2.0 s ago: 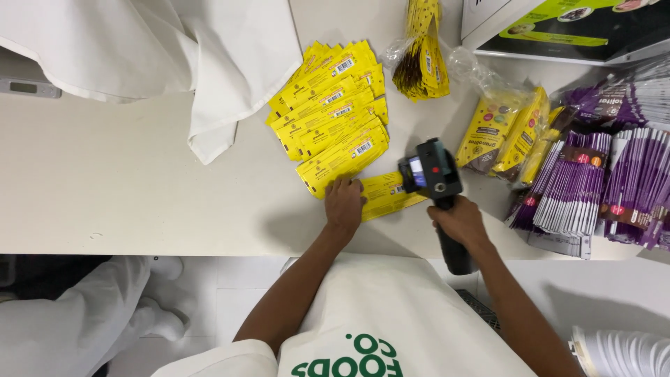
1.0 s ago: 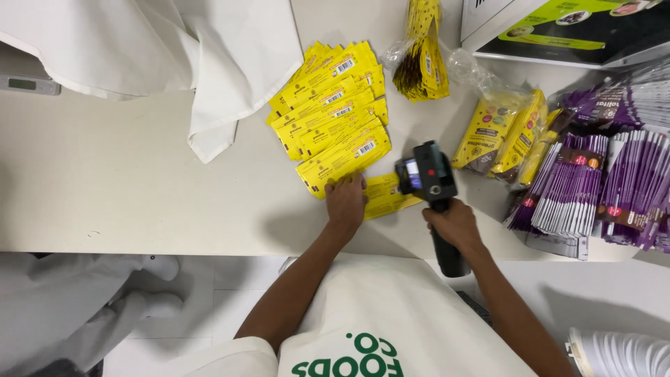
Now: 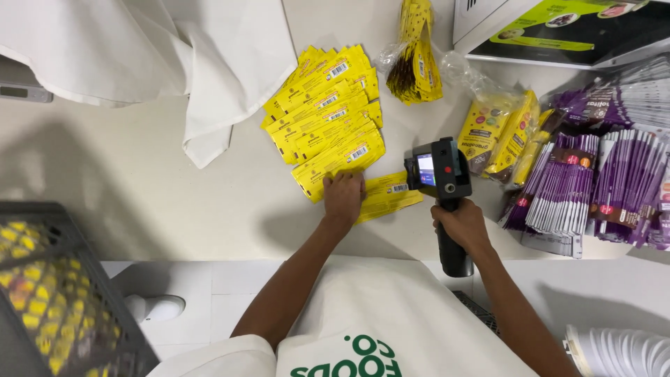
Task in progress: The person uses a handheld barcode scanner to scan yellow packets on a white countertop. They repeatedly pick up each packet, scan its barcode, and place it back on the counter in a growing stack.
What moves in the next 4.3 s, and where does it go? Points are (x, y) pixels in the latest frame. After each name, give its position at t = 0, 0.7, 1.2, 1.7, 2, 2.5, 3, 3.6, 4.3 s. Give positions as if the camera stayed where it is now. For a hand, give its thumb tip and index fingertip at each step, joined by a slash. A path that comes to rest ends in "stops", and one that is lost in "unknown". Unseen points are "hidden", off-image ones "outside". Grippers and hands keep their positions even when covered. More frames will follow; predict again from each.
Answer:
black handheld scanner: (445, 187) (408, 198) (451, 187) (413, 194) (451, 191) (416, 195) (444, 193) (428, 187) (408, 196)
yellow packet: (379, 195) (339, 160) (339, 160) hidden hidden hidden hidden hidden hidden
yellow packet: hidden (373, 203) (370, 180) (340, 160) (340, 160) hidden hidden hidden hidden
yellow packet: hidden hidden hidden (373, 201) (361, 169) (339, 166) hidden hidden hidden
yellow packet: hidden hidden hidden hidden (377, 200) (377, 200) (331, 128) (328, 139) (328, 139)
yellow packet: hidden hidden hidden hidden hidden hidden (377, 199) (378, 198) (336, 161)
left hand: (363, 194)/(361, 192) (363, 202)/(358, 194) (348, 185)/(343, 182) (362, 200)/(357, 191) (342, 179)/(337, 174) (361, 203)/(357, 195) (328, 146)/(327, 140) (361, 195)/(358, 191) (362, 202)/(356, 195)
right hand: (429, 211)/(438, 220) (403, 225)/(410, 230) (433, 213)/(443, 224) (405, 221)/(414, 225) (431, 214)/(440, 226) (410, 221)/(420, 225) (428, 219)/(435, 233) (415, 215)/(425, 220) (402, 223)/(411, 227)

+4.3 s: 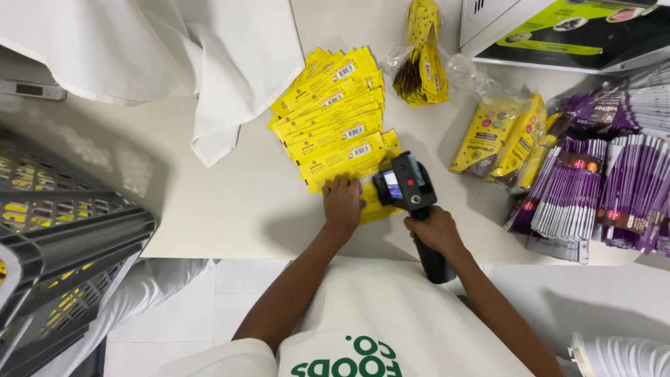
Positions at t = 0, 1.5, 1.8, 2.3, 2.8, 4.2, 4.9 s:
black handheld scanner: (411, 196) (410, 197) (457, 192) (416, 193) (460, 191) (406, 193) (460, 191)
yellow packet: hidden (374, 202) (379, 189) (346, 161) hidden hidden hidden
yellow packet: hidden hidden hidden (376, 201) (362, 158) hidden hidden
left hand: (365, 202)/(359, 195) (366, 201)/(361, 193) (354, 187)/(351, 181) (365, 196)/(361, 187) (342, 165)/(340, 161) (365, 197)/(361, 189) (361, 191)/(359, 190)
right hand: (405, 223)/(415, 227) (404, 224)/(412, 230) (434, 217)/(444, 223) (407, 219)/(416, 226) (440, 214)/(449, 225) (398, 220)/(408, 227) (438, 215)/(449, 224)

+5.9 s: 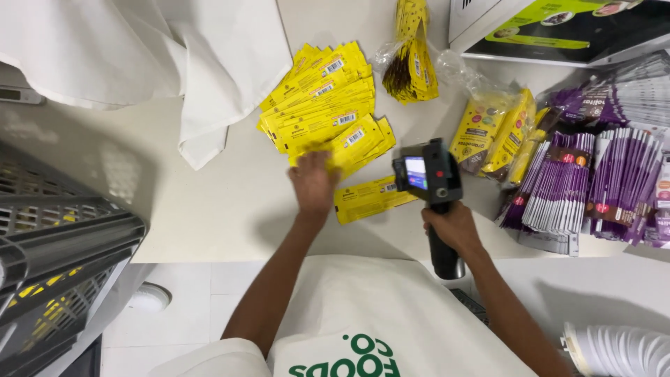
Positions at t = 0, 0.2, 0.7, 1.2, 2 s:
black handheld scanner: (434, 188) (404, 194) (445, 189) (411, 190) (416, 189)
yellow packet: (375, 198) (375, 198) (355, 168) (340, 159) hidden
yellow packet: hidden hidden (378, 198) (372, 199) (338, 153)
left hand: (339, 177)/(330, 162) (361, 198)/(354, 189) (341, 180)/(338, 173) (358, 198)/(354, 192) (358, 195)/(354, 189)
right hand: (419, 213)/(428, 226) (398, 221)/(406, 227) (425, 210)/(434, 222) (406, 217)/(414, 223) (409, 215)/(418, 222)

